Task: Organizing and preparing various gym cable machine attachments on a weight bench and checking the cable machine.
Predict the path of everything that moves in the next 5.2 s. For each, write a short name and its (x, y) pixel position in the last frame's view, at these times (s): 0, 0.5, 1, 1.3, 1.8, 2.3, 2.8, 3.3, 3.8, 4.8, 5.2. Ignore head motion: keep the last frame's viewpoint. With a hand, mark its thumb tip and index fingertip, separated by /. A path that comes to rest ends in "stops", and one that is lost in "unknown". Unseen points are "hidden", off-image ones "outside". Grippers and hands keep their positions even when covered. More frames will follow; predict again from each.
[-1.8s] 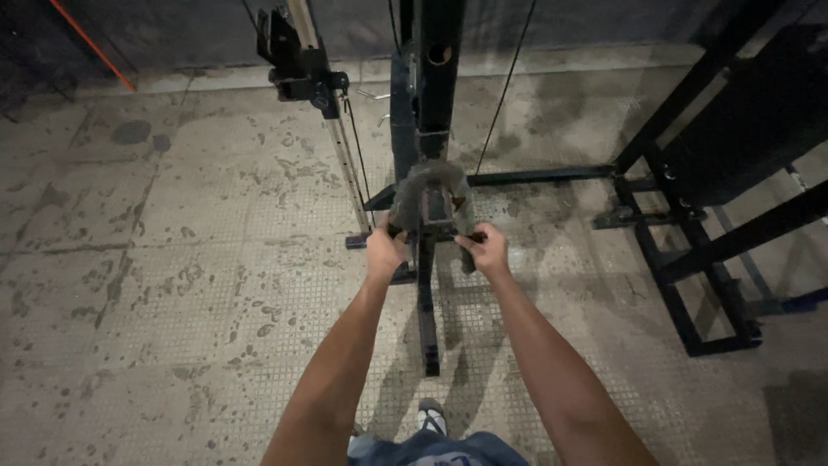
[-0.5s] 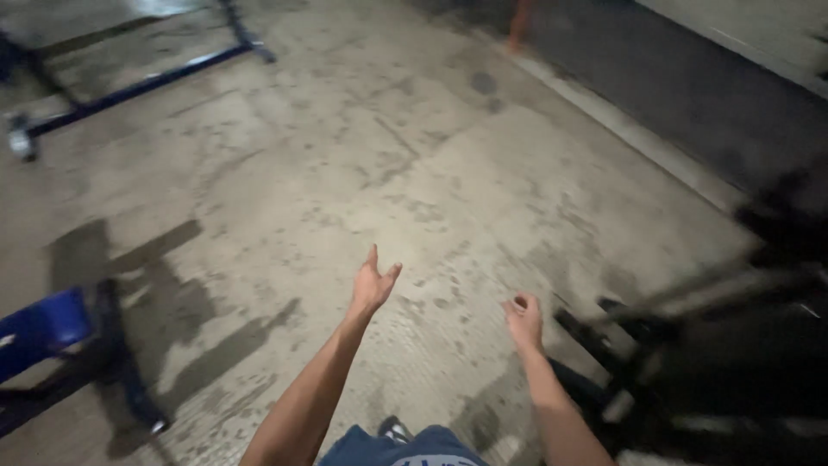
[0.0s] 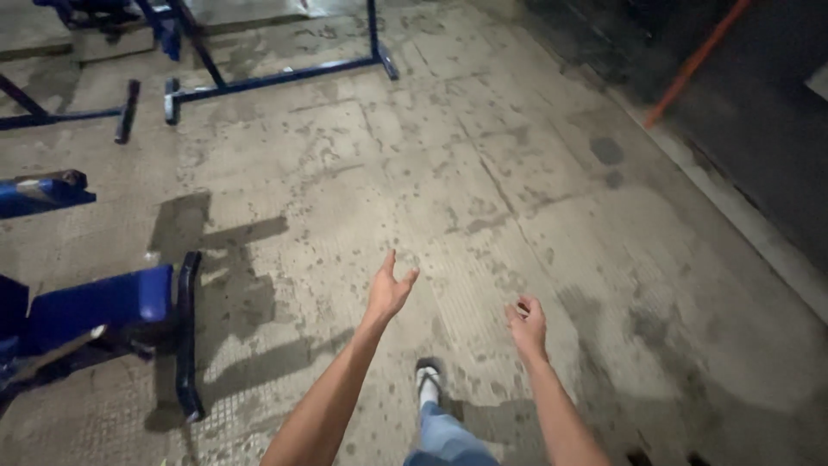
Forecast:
left hand: (415, 271)/(389, 250) (341, 169)/(318, 163) (288, 91)/(272, 87) (260, 42)/(245, 40) outside outside outside outside outside outside outside
right hand: (507, 305)/(520, 295) (423, 175)/(433, 166) (353, 88)/(362, 84) (314, 53)/(324, 53) outside outside outside outside outside outside outside

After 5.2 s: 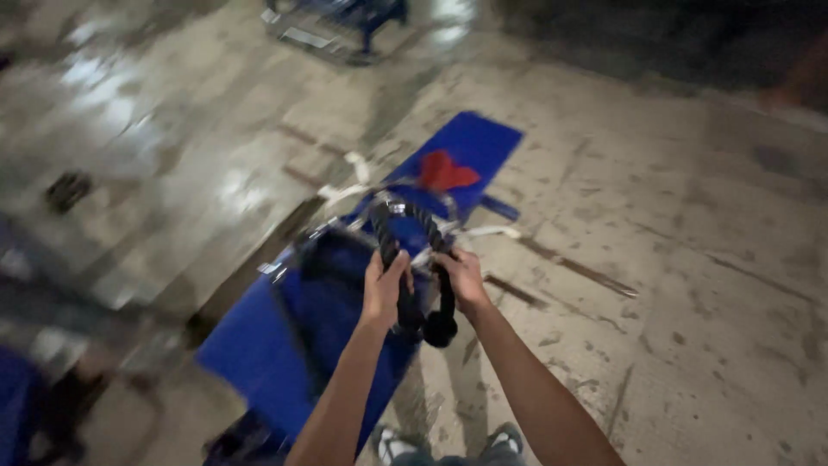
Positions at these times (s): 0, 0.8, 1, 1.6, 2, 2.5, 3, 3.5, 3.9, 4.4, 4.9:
black tricep rope with ball ends and chrome collar: (414, 246) outside outside outside outside hidden hidden hidden hidden hidden hidden
left hand: (405, 253)/(402, 261) outside outside outside outside outside unknown
right hand: (435, 253)/(434, 261) outside outside outside outside outside unknown

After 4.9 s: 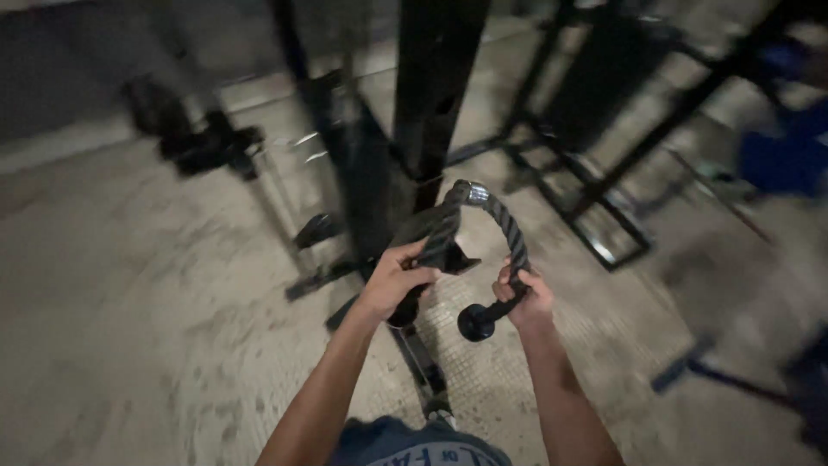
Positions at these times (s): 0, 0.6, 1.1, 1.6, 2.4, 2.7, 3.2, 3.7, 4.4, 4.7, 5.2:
black tricep rope with ball ends and chrome collar: (468, 233) (396, 166) (430, 106) (444, 68) outside outside hidden hidden hidden hidden hidden
left hand: (435, 272)/(446, 244) (371, 244)/(373, 214) (394, 173)/(390, 165) (396, 151)/(389, 149) (352, 133)/(340, 135) (306, 121)/(275, 134) (153, 214)/(127, 246) outside outside outside unknown
right hand: (527, 267)/(510, 257) (457, 217)/(445, 210) (436, 174)/(431, 173) (428, 136)/(425, 142) (426, 100)/(449, 95) (367, 105)/(388, 102) (203, 170)/(205, 161) outside outside outside unknown

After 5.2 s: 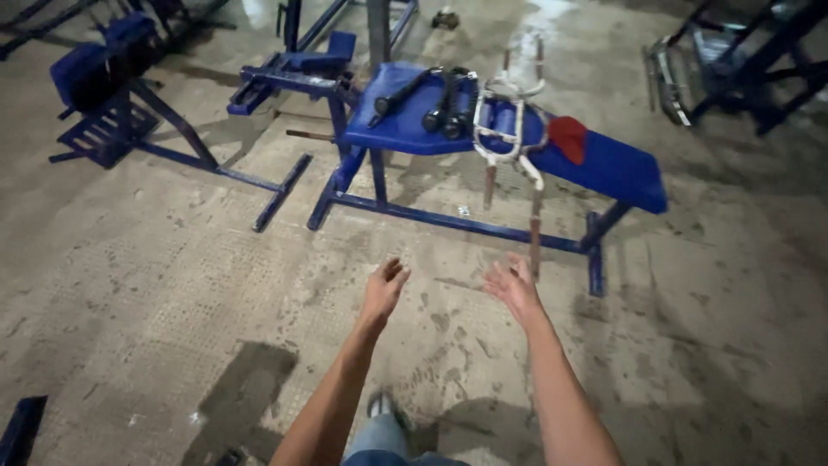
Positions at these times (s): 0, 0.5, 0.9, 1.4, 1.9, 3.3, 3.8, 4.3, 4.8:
dark metal carabiner clip: (374, 122) (374, 122) (374, 122) (374, 122) (374, 122) hidden (448, 85) (555, 183) (623, 409)
left hand: (406, 269)/(397, 259) (408, 141)/(407, 141) (419, 99)/(418, 100) (438, 71)/(436, 74) (433, 75)/(432, 73) (365, 73)/(357, 78) (443, 74)/(446, 76) (557, 153)/(569, 161) (633, 378)/(650, 400)
right hand: (498, 267)/(508, 256) (480, 146)/(487, 147) (477, 99)/(486, 101) (491, 88)/(498, 94) (466, 79)/(467, 84) (411, 67)/(410, 73) (452, 76)/(450, 79) (557, 183)/(551, 183) (615, 409)/(610, 400)

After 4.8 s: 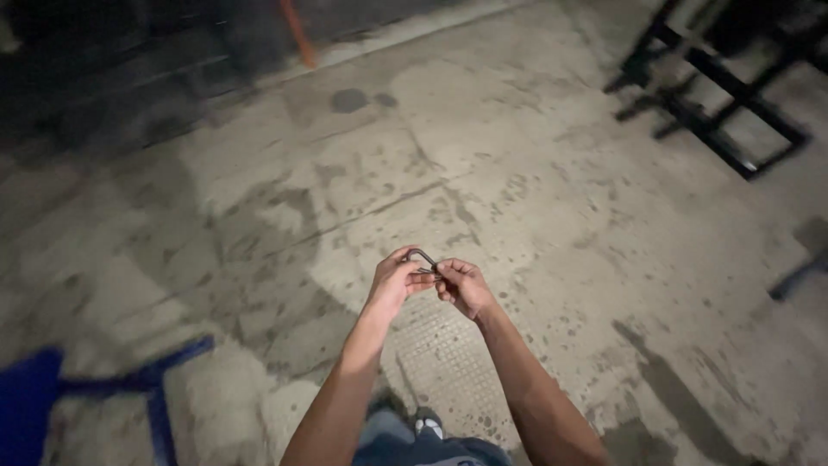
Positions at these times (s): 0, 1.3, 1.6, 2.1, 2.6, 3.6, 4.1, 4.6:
dark metal carabiner clip: (423, 261) (691, 72) (716, 38) outside outside outside outside outside
left hand: (415, 263)/(418, 248) (688, 60)/(687, 66) (718, 27)/(716, 33) outside outside outside outside outside
right hand: (441, 265)/(436, 271) (706, 75)/(697, 80) (731, 40)/(724, 43) (770, 1)/(763, 4) (779, 6)/(771, 9) outside outside outside

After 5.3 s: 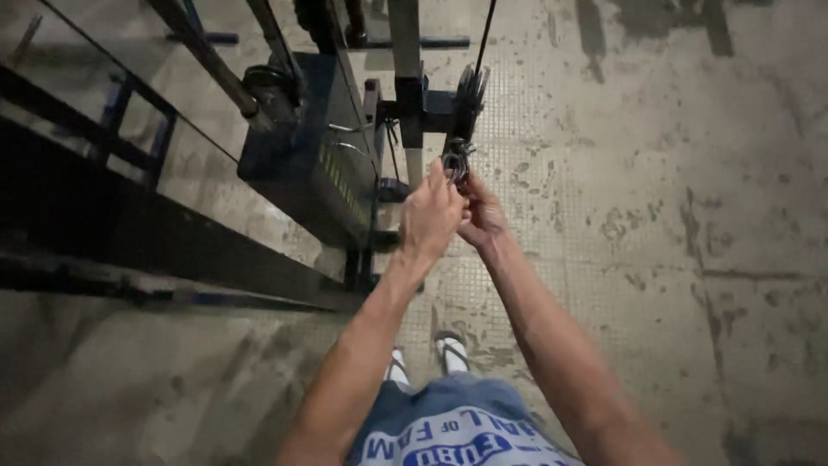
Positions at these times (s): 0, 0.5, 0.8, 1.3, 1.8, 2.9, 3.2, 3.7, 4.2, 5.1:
dark metal carabiner clip: (453, 168) (527, 296) (529, 322) (543, 321) hidden hidden hidden hidden hidden hidden
left hand: (453, 193)/(437, 169) (520, 323)/(520, 285) (529, 347)/(519, 324) (501, 375)/(503, 339) outside/(575, 427) outside outside outside outside outside
right hand: (471, 182)/(453, 179) (542, 310)/(531, 296) (546, 337)/(531, 325) (536, 382)/(515, 360) outside outside outside outside outside outside

